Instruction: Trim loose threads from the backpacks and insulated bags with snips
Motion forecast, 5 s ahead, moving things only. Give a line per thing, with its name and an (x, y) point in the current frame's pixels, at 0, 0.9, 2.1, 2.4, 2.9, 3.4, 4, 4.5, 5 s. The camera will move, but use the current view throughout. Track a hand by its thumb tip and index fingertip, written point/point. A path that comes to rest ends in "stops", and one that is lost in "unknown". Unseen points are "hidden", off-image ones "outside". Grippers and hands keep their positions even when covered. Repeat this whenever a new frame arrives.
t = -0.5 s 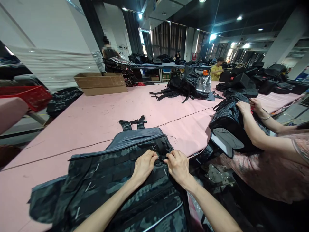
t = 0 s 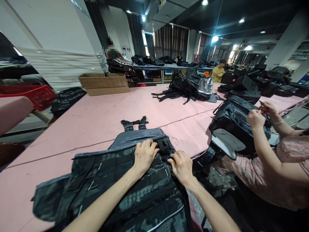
camouflage backpack: (126, 186) (126, 188) (123, 190) (125, 190) (125, 191) (125, 191) (124, 192) (124, 192) (125, 195)
black thread snips: (169, 158) (159, 149) (176, 158) (171, 158) (170, 159) (172, 157) (168, 158) (156, 199) (176, 162)
left hand: (157, 148)/(157, 146) (151, 147)/(151, 152) (163, 157)/(161, 161) (163, 157)/(159, 161) (162, 158)/(159, 162) (161, 157)/(159, 162) (161, 157)/(159, 161) (160, 159)/(157, 163) (161, 160)/(161, 162)
right hand: (170, 159)/(170, 158) (158, 149)/(159, 148) (176, 160)/(178, 155) (172, 159)/(174, 157) (169, 161)/(171, 158) (171, 158)/(172, 156) (170, 157)/(170, 157) (160, 190)/(161, 184) (173, 165)/(176, 156)

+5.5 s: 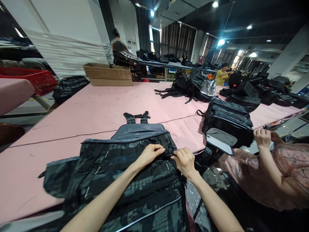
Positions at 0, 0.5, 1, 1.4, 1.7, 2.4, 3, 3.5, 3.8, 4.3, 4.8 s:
camouflage backpack: (129, 180) (130, 179) (127, 173) (127, 174) (127, 175) (133, 181) (139, 186) stops
black thread snips: (170, 155) (167, 161) (187, 139) (186, 140) (178, 141) (190, 143) (140, 155) (124, 153) (122, 156) (109, 164) (110, 172)
left hand: (166, 149)/(160, 156) (165, 146)/(162, 153) (171, 143)/(174, 139) (169, 141)/(168, 141) (169, 143)/(169, 141) (169, 149)/(172, 147) (79, 171)/(84, 162) (69, 169)/(79, 161) (98, 165)/(96, 169) (79, 167)/(83, 169) (75, 191)/(79, 194)
right hand: (172, 156)/(174, 156) (168, 152)/(166, 153) (178, 140)/(179, 144) (182, 143)/(185, 138) (177, 142)/(176, 141) (189, 145)/(189, 143) (137, 158)/(138, 153) (120, 154)/(121, 149) (122, 157)/(123, 153) (110, 165)/(108, 164) (111, 175)/(108, 170)

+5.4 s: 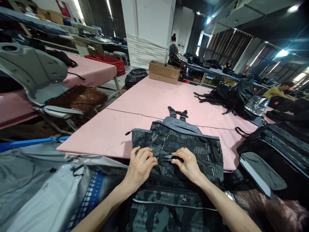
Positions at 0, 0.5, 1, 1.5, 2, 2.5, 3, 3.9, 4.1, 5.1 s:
camouflage backpack: (179, 177) (178, 175) (177, 172) (175, 172) (175, 172) (175, 173) (173, 172) (175, 167) stops
black thread snips: (171, 157) (175, 141) (174, 139) (177, 141) (173, 139) (155, 148) (184, 131) (181, 135) (180, 136) (179, 137)
left hand: (156, 160)/(157, 162) (164, 146)/(165, 143) (167, 136)/(166, 137) (167, 135)/(167, 136) (168, 135)/(168, 136) (152, 152)/(150, 147) unknown
right hand: (172, 160)/(171, 155) (176, 144)/(176, 141) (176, 140)/(176, 137) (178, 142)/(177, 138) (174, 139)/(174, 137) (159, 146)/(156, 141) (179, 130)/(178, 134) (181, 137)/(182, 134) (180, 138)/(182, 135) (180, 139)/(181, 137)

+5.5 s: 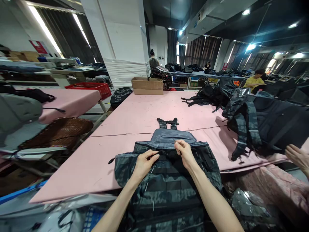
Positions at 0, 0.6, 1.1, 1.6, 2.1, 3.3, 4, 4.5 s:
camouflage backpack: (172, 186) (169, 190) (167, 196) (168, 195) (170, 194) stops
black thread snips: (179, 144) (164, 152) (148, 147) (151, 160) (151, 165) (161, 152) (152, 161) (151, 161)
left hand: (159, 156)/(160, 156) (144, 154)/(148, 151) (137, 154)/(134, 157) (137, 168)/(139, 171) (139, 170)/(141, 173) (139, 168)/(139, 167) (139, 165)/(143, 166) (140, 166)/(144, 164)
right hand: (175, 143)/(175, 144) (154, 160)/(159, 160) (141, 154)/(143, 157) (144, 166)/(147, 167) (152, 167)/(154, 163) (154, 157)/(157, 156) (155, 162)/(156, 158) (154, 162)/(155, 159)

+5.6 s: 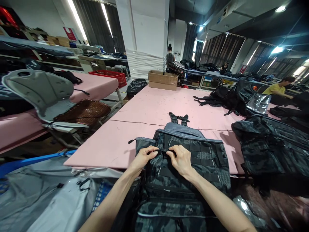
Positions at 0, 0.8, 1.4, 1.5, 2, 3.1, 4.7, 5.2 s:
camouflage backpack: (184, 182) (184, 185) (182, 187) (181, 186) (169, 143) (177, 142) (178, 151) (164, 157)
black thread snips: (165, 151) (172, 146) (159, 127) (167, 118) (237, 168) (227, 165) (219, 169) (233, 153)
left hand: (159, 152)/(160, 152) (159, 152)/(162, 153) (131, 203)/(134, 196) (122, 192)/(125, 186) (140, 127)/(146, 120) (207, 144)/(203, 145) unknown
right hand: (169, 151)/(169, 152) (162, 152)/(168, 154) (157, 130)/(161, 132) (161, 119)/(164, 122) (229, 159)/(234, 167) (219, 161)/(223, 169) (213, 166)/(217, 173) (229, 154)/(230, 149)

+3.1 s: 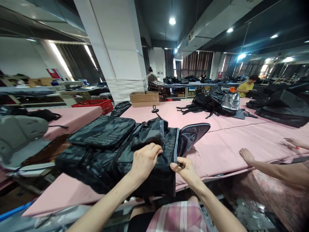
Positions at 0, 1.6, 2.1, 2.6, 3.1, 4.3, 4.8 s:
camouflage backpack: (126, 155) (129, 163) (113, 173) (110, 172) (110, 171) (143, 158) (105, 168)
black thread snips: (180, 165) (175, 171) (188, 152) (179, 151) (177, 150) (189, 125) (106, 189)
right hand: (170, 164)/(177, 170) (168, 170)/(174, 176) (183, 154)/(187, 150) (179, 153)/(179, 151) (178, 150)/(178, 150) (188, 123)/(183, 124) (95, 208)/(96, 199)

